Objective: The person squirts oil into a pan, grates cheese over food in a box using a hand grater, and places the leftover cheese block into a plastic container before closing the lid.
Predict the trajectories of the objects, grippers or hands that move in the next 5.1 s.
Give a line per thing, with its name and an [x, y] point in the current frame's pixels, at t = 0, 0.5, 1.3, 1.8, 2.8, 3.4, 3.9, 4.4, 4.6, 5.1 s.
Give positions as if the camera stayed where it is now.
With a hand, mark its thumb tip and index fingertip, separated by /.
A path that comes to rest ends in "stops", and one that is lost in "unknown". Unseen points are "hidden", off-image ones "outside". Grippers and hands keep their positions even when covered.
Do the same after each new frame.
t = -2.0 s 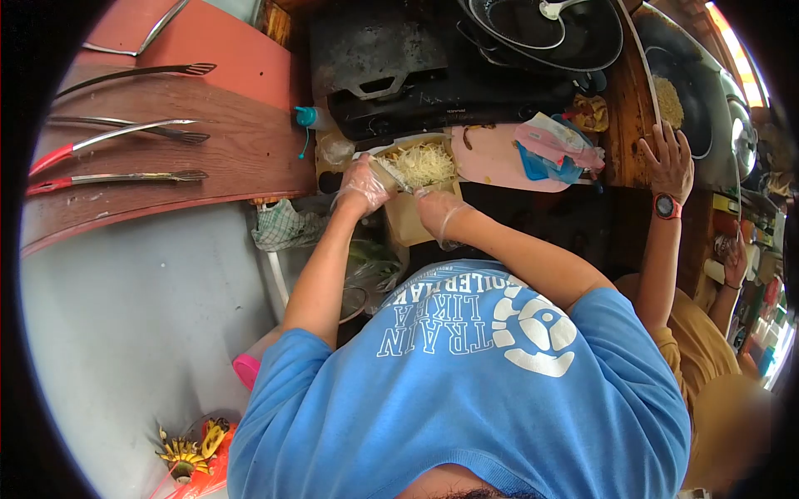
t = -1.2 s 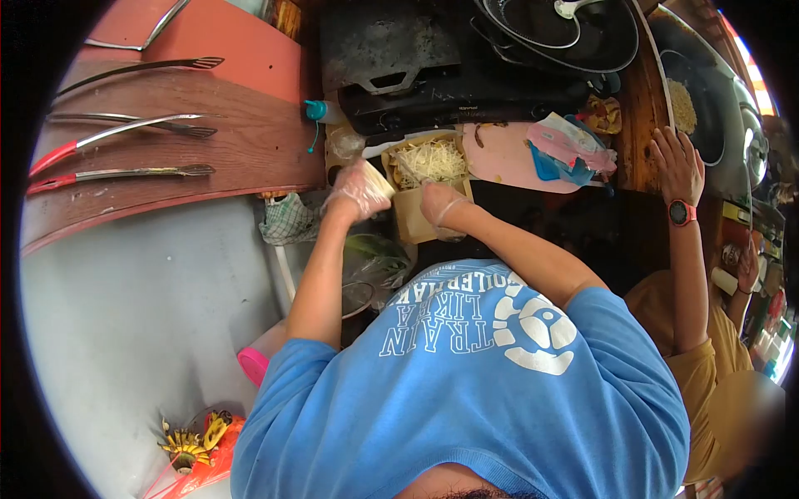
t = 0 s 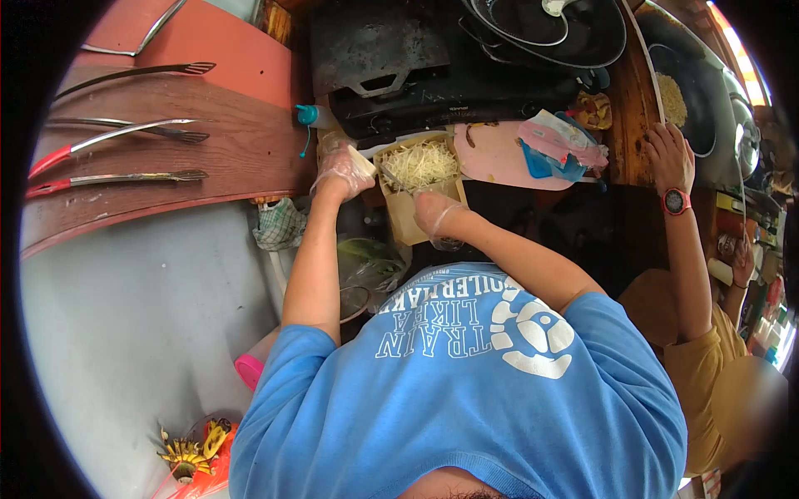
cheese block: [361, 163] [345, 179] [406, 166] [413, 159] [499, 148] stops
metal hand grater: [397, 182] [401, 171] [448, 161] [475, 165] [547, 180] [445, 176] [422, 145] hidden [127, 34] [128, 46]
red and white plastic wrapper: [562, 140] [562, 140] [562, 140] [562, 140] [562, 140] [562, 140] [562, 140] [548, 135] [545, 133] [533, 124]
left hand: [371, 183]/[344, 141] [356, 178]/[348, 154] [401, 154]/[426, 150] [424, 151]/[431, 145] [492, 154]/[498, 117] [419, 192]/[427, 160] [384, 152]/[385, 151] unknown
right hand: [423, 216]/[428, 215] [427, 193]/[430, 194] [483, 164]/[487, 160] [517, 181]/[517, 178] [576, 207]/[576, 204] [471, 170]/[469, 157] [503, 153]/[491, 134] [571, 152]/[575, 133] [572, 145]/[580, 128] [544, 132]/[559, 127]

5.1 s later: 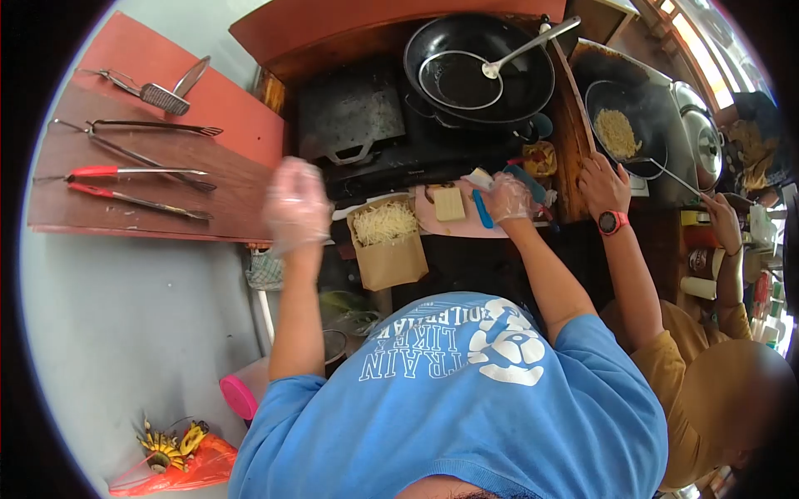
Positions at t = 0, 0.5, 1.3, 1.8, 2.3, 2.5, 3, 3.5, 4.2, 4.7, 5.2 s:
red and white plastic wrapper: [484, 180] [545, 193] [523, 253] [521, 255] [490, 252] [497, 264] [575, 241] hidden hidden hidden hidden
left hand: [312, 171]/[304, 166] [439, 191]/[445, 177] [447, 188]/[453, 180] [436, 184]/[437, 184] [496, 240]/[497, 236] [495, 251]/[497, 246] [490, 269]/[489, 258] [455, 284]/[456, 274] [454, 287]/[456, 277] [477, 222]/[475, 210] [455, 218]/[468, 185]
right hand: [483, 184]/[498, 178] [537, 194]/[549, 186] [525, 240]/[527, 244] [524, 242]/[525, 246] [509, 223]/[491, 221] [506, 240]/[495, 232] [601, 211]/[586, 204] [610, 161]/[585, 156] [557, 244]/[559, 236] [563, 235]/[564, 233] [539, 218]/[533, 230]

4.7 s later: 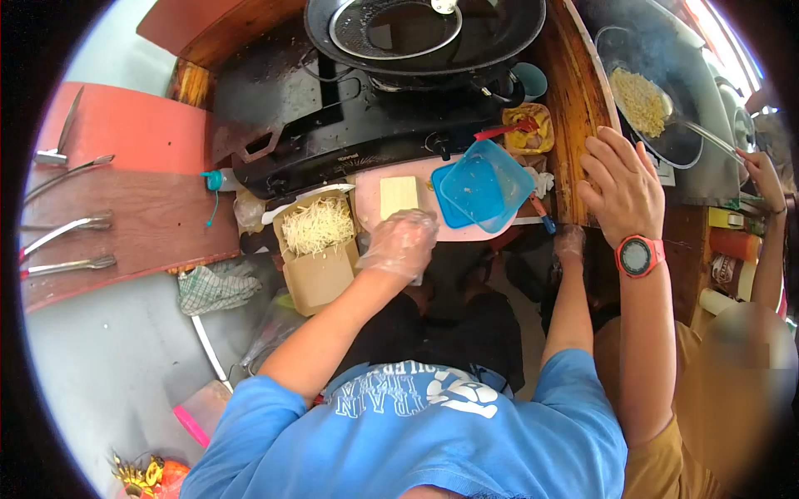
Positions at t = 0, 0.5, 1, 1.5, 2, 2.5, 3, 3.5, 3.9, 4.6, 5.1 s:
cheese block: [398, 196] [409, 206] [409, 191] [496, 220] [510, 239] [532, 250] hidden hidden hidden hidden hidden
translucent blue plastic container: [488, 186] [488, 186] [490, 184] [512, 220] [513, 239] [533, 250] [487, 206] [478, 207] [489, 199] [356, 252] [194, 302]
blue plastic lid: [456, 196] [456, 196] [456, 196] [456, 196] [459, 191] [459, 211] [451, 198] [473, 200] [485, 194] [342, 245] [183, 309]
left hand: [428, 230]/[426, 211] [402, 219]/[420, 170] [414, 206]/[381, 157] [486, 247]/[495, 161] [443, 212]/[441, 201] [444, 245]/[446, 237] [415, 210]/[408, 197] [449, 207]/[436, 188] [473, 247]/[498, 176] [344, 314]/[324, 214] [189, 344]/[148, 310]
right hand: [562, 226]/[563, 223] [526, 218]/[517, 232] [506, 204]/[511, 203] [514, 221]/[512, 213] [534, 249]/[530, 239] [553, 265]/[548, 256] [495, 225]/[495, 220] [498, 198]/[499, 212] [495, 200]/[495, 202] [350, 269]/[358, 232] [174, 319]/[194, 294]

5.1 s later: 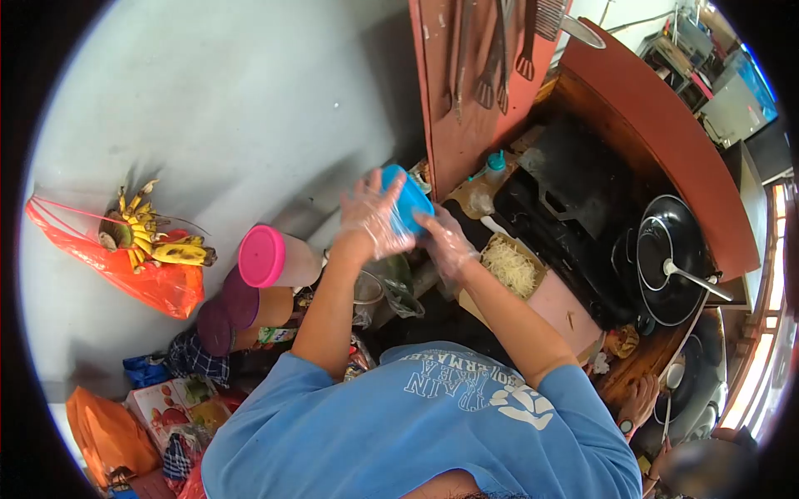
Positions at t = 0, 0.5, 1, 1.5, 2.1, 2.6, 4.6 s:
translucent blue plastic container: [407, 203] [372, 188] [364, 189] [369, 195] [363, 199] stops
blue plastic lid: [401, 198] [363, 181] [355, 182] [359, 188] stops
small brown food scrap: [571, 319] [571, 319] [571, 319] [571, 319] [571, 319] [546, 322] [607, 406]
left hand: [407, 239]/[400, 170] [375, 206]/[365, 161] [374, 209]/[361, 163] [384, 213]/[368, 170] [551, 328]/[561, 326] [538, 335]/[536, 332] [523, 346]/[531, 344]
right hand: [420, 212]/[423, 204] [376, 190]/[396, 184] [380, 217]/[398, 202] [557, 299]/[551, 301] [539, 346]/[522, 340] [552, 331]/[541, 311] [641, 398]/[639, 386]

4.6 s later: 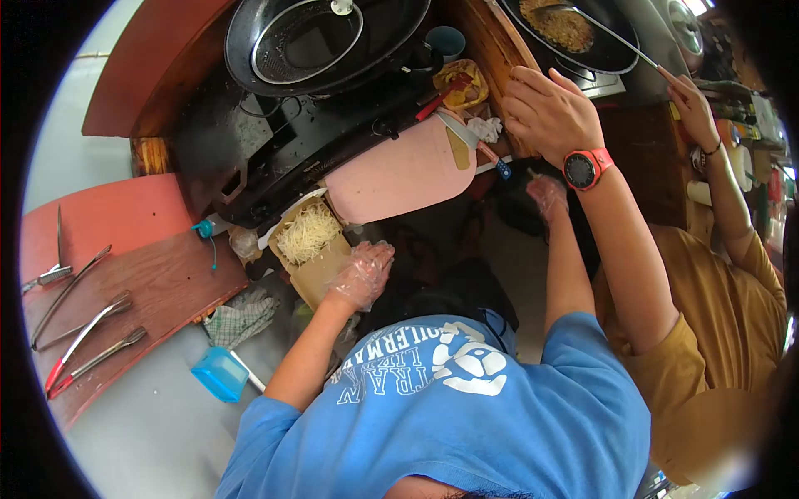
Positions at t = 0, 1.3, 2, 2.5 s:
crumpled white tissue: [486, 128] [483, 125] [378, 172] [424, 203]
left hand: [387, 264]/[391, 249] [488, 141]/[495, 129] [385, 174]/[382, 163] [413, 206]/[414, 195]
right hand: [551, 105]/[524, 101] [497, 173]/[499, 172] [473, 170]/[472, 176] [467, 175]/[468, 175]

